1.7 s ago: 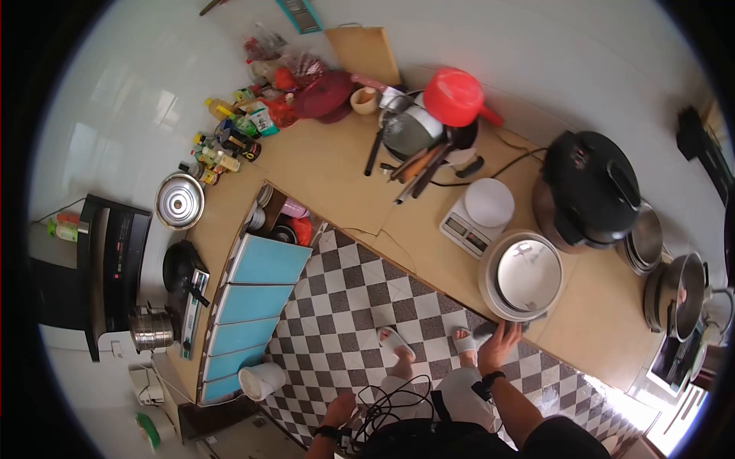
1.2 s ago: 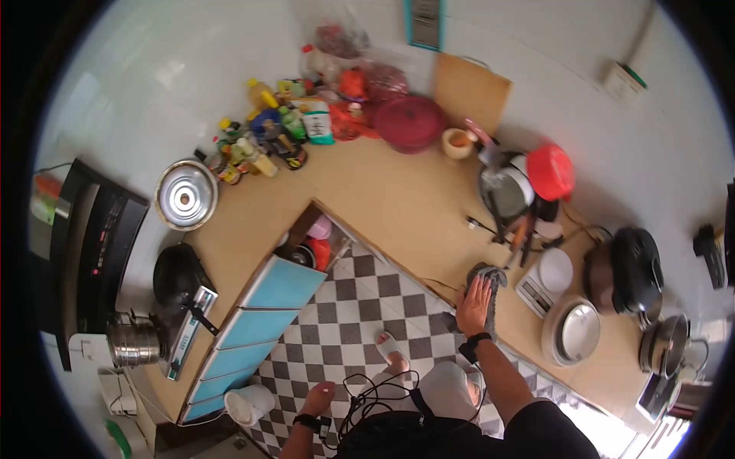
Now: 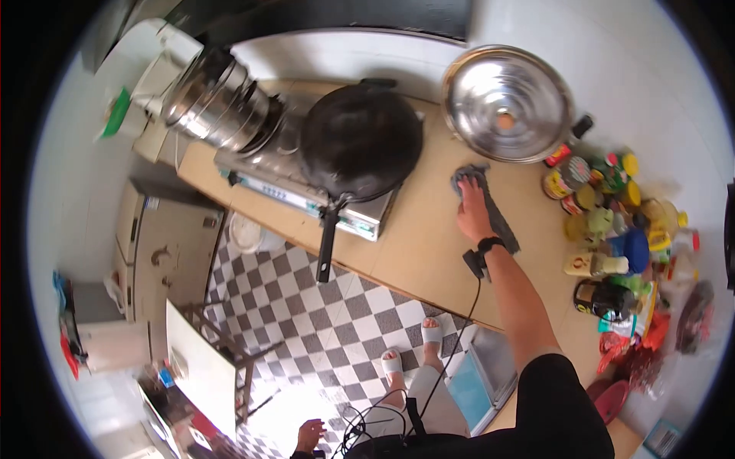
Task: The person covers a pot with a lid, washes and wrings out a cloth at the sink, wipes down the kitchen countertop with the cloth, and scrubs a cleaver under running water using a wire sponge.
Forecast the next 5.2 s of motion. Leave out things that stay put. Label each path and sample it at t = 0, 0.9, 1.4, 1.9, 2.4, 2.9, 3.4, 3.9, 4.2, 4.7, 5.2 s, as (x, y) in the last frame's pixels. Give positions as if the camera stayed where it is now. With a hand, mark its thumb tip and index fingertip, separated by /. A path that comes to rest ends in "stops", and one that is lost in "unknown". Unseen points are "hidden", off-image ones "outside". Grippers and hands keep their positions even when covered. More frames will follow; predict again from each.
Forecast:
gray cloth: (480, 197) (361, 302) (178, 342) (294, 206) (251, 435) outside outside outside outside outside outside
left hand: (319, 425)/(320, 420) (322, 440)/(324, 437) (289, 442)/(297, 440) (289, 454)/(294, 452) outside outside outside outside outside outside outside
right hand: (462, 211)/(459, 188) (347, 332)/(345, 318) (179, 351)/(168, 351) (264, 238)/(258, 222) (237, 434)/(236, 435) outside outside outside outside outside outside

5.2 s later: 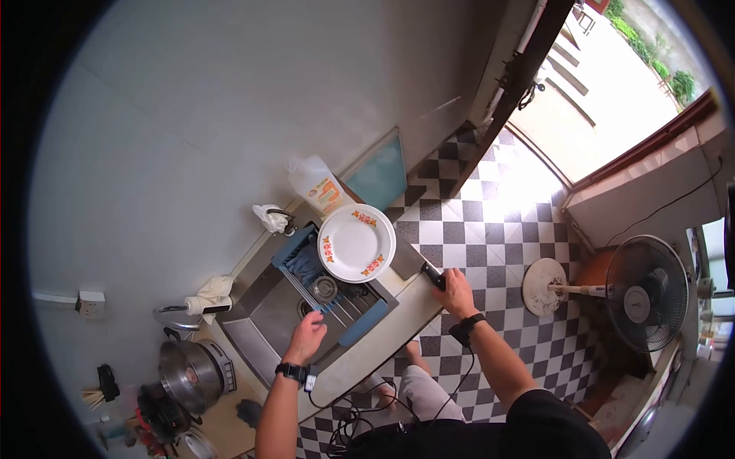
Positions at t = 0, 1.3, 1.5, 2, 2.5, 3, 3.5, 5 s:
black-handled cleaver: (411, 259) (232, 365) (227, 363) (234, 357) (246, 348) (254, 327) (250, 313) (254, 317)
dark wire sponge: hidden (328, 288) (328, 288) (328, 288) (328, 288) (339, 293) (309, 326) (250, 337)
left hand: (325, 327)/(318, 312) (241, 383)/(245, 384) (238, 385)/(243, 385) (244, 379)/(248, 379) (250, 368)/(253, 374) (258, 347)/(260, 354) (251, 335)/(253, 341) (253, 343)/(260, 349)
right hand: (437, 289)/(445, 280) (232, 326)/(221, 317) (222, 312)/(208, 305) (251, 322)/(232, 312) (270, 319)/(260, 308) (345, 296)/(340, 287) (319, 334)/(313, 317) (262, 333)/(257, 328)

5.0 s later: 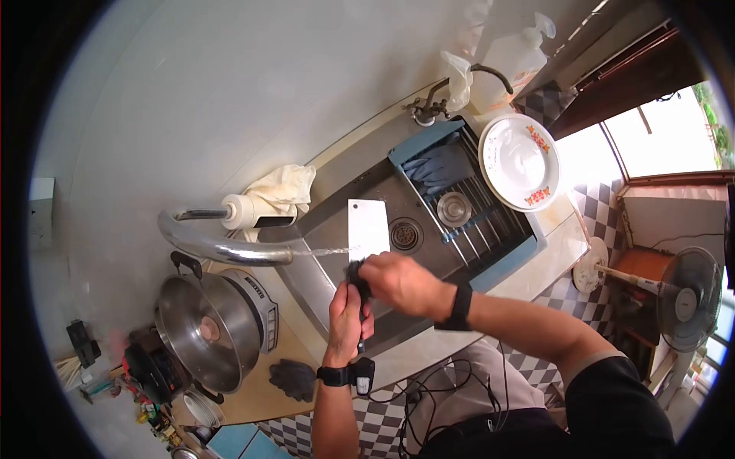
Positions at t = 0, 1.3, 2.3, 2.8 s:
black-handled cleaver: (366, 239) (373, 238) (375, 252) (390, 243)
dark wire sponge: (358, 275) (430, 250) (435, 207) (508, 240)
left hand: (355, 285)/(365, 296) (368, 285)/(353, 279) (369, 299)/(358, 301) (400, 312)/(388, 299)
right hand: (378, 268)/(370, 259) (432, 257)/(431, 240) (442, 212)/(439, 198) (389, 286)/(386, 292)

